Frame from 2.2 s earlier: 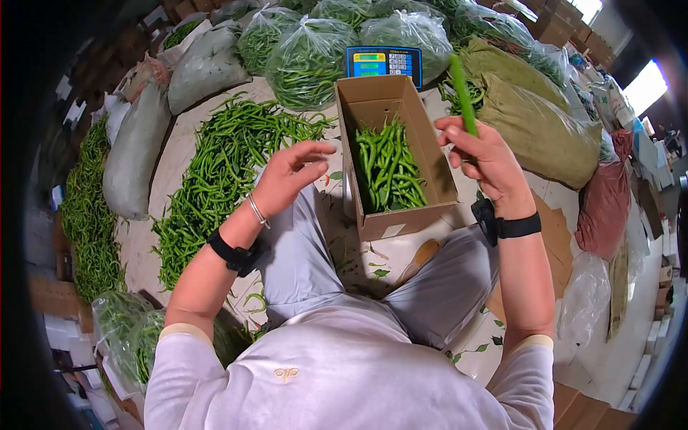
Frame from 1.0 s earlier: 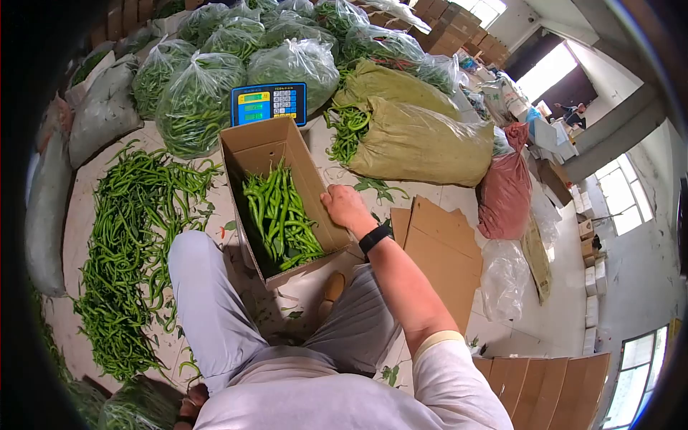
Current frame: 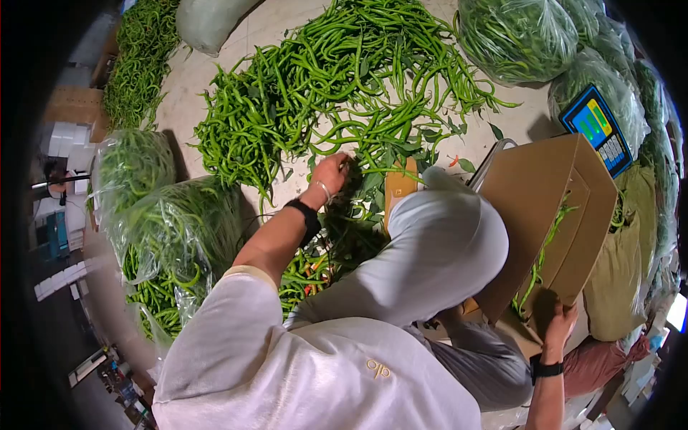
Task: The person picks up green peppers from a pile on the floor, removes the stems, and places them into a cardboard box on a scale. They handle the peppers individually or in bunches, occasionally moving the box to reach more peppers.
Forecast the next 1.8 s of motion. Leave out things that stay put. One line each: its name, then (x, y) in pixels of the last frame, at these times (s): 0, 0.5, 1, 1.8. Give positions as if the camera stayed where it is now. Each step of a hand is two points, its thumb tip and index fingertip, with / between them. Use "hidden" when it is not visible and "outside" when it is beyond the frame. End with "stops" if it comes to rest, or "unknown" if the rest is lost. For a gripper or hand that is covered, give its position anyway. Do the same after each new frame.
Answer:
left hand: (348, 171)/(349, 161) (381, 137)/(380, 133) (377, 122)/(377, 122) (372, 136)/(373, 136)

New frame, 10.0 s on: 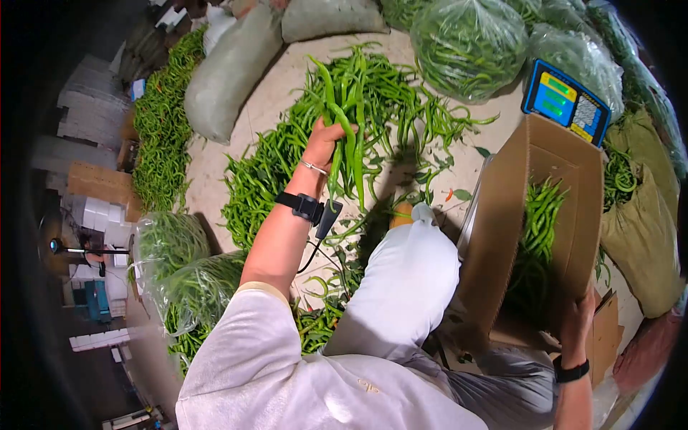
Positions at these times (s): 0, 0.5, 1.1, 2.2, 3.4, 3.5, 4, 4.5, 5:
open cardboard box: (534, 231) (547, 241) (546, 247) (547, 234) (539, 227) (539, 223) (529, 214) stops
bunch of green peppers: (343, 124) (544, 125) (552, 253) stops
bunch of green peppers: hidden hidden hidden hidden (402, 202) (405, 199) (411, 197) (380, 175) (364, 175)
left hand: (354, 126)/(355, 114) (622, 148)/(619, 142) (404, 177)/(414, 149) (328, 291)/(328, 287) (406, 218)/(410, 208) (406, 218)/(410, 208) (414, 207)/(420, 198) (387, 184)/(381, 175) (373, 188)/(363, 185)
right hand: (573, 290)/(579, 272) (573, 292)/(581, 279) (577, 291)/(583, 282) (577, 287)/(582, 277) (572, 293)/(578, 281) (572, 294)/(580, 282) (562, 281)/(565, 274) (559, 278)/(565, 272) (561, 280)/(564, 277)

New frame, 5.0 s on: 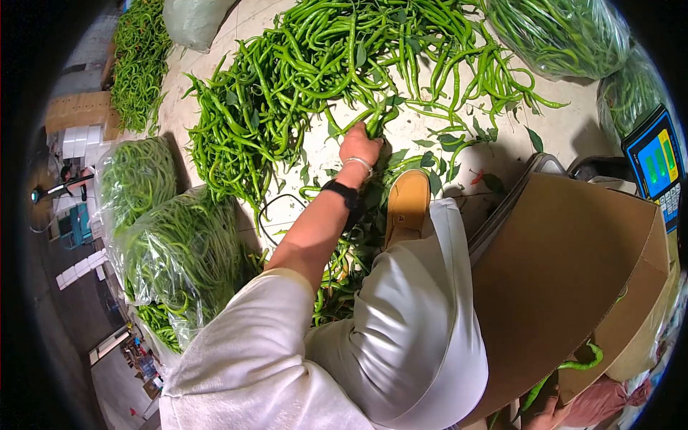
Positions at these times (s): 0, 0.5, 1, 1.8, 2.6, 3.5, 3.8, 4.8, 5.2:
open cardboard box: (568, 285) (565, 282) (561, 286) (567, 278) (556, 288) (561, 304) (568, 313) (562, 339) (562, 339)
bunch of green peppers: (372, 120) (362, 111) (338, 102) (282, 70) (313, 73) (285, 57) (222, 48) hidden hidden
left hand: (380, 142)/(368, 133) (368, 129)/(355, 118) (343, 123)/(331, 115) (305, 78)/(287, 75) (335, 86)/(301, 64) (286, 82)/(271, 67) (203, 68)/(212, 70) unknown
right hand: (558, 389)/(562, 379) (565, 388)/(567, 376) (557, 391)/(566, 376) (560, 381)/(562, 371) (553, 395)/(551, 389) (557, 393)/(573, 379) (559, 398)/(578, 382) outside outside

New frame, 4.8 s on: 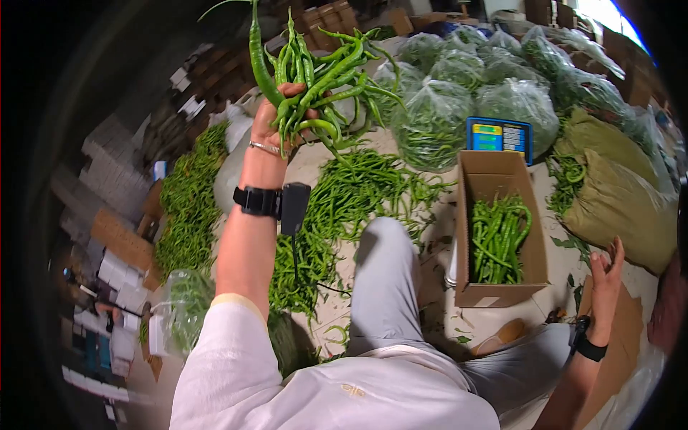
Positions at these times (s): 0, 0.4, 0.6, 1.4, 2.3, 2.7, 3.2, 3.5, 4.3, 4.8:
bunch of green peppers: (317, 86) (430, 116) (459, 151) (495, 212) (500, 234) stops
pair of long green peppers: hidden hidden hidden (531, 242) (554, 189) (569, 192) hidden hidden hidden hidden
slender green pepper: hidden hidden hidden hidden hidden hidden hidden hidden (510, 157) (496, 167)
left hand: (293, 86)/(308, 87) (416, 115)/(446, 117) (458, 153)/(488, 163) (502, 198)/(497, 196) (506, 211)/(511, 197) (511, 206)/(516, 191) (339, 212)/(342, 212) (289, 364)/(293, 359) (436, 181)/(442, 170) (476, 196)/(479, 190)
right hand: (599, 254)/(616, 238) (609, 285)/(625, 269) (600, 287)/(609, 272) (536, 247)/(541, 250) (564, 210)/(566, 211) (584, 215)/(584, 213) (579, 223)/(580, 217) (560, 232)/(563, 229) (514, 154)/(510, 157) (517, 176)/(514, 175)

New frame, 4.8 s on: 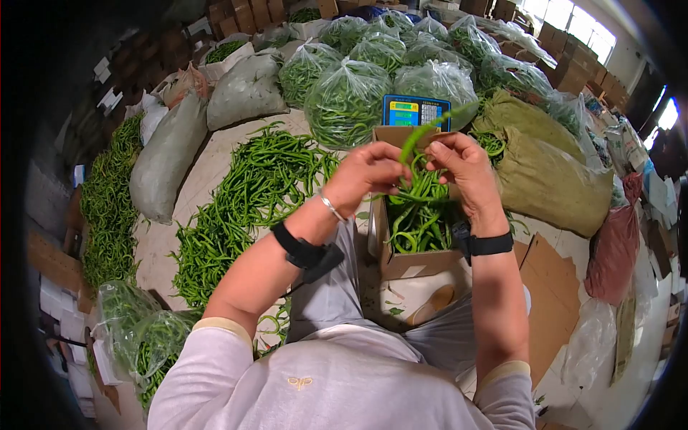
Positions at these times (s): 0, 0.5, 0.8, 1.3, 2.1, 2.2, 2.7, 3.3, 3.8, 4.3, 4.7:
long curved green pepper: hidden hidden hidden hidden hidden hidden hidden hidden hidden (408, 140) (441, 115)
left hand: (397, 164)/(399, 160) (239, 343)/(237, 344) (292, 229)/(294, 219) (416, 237)/(421, 233) (423, 150)/(424, 137) (426, 202)/(437, 190) (423, 203)/(424, 182) (430, 225)/(422, 200) (414, 170)/(413, 163) (417, 138)/(406, 141) (430, 100)/(431, 100)
right hand: (439, 144)/(436, 144) (513, 172)/(510, 171) (503, 154)/(501, 154) (511, 156)/(512, 157) (510, 153)/(509, 155) (510, 153)/(509, 155) (516, 160)/(516, 163) (504, 161)/(506, 166) (503, 168)/(505, 172) (510, 170)/(512, 176) (508, 173)/(511, 178)

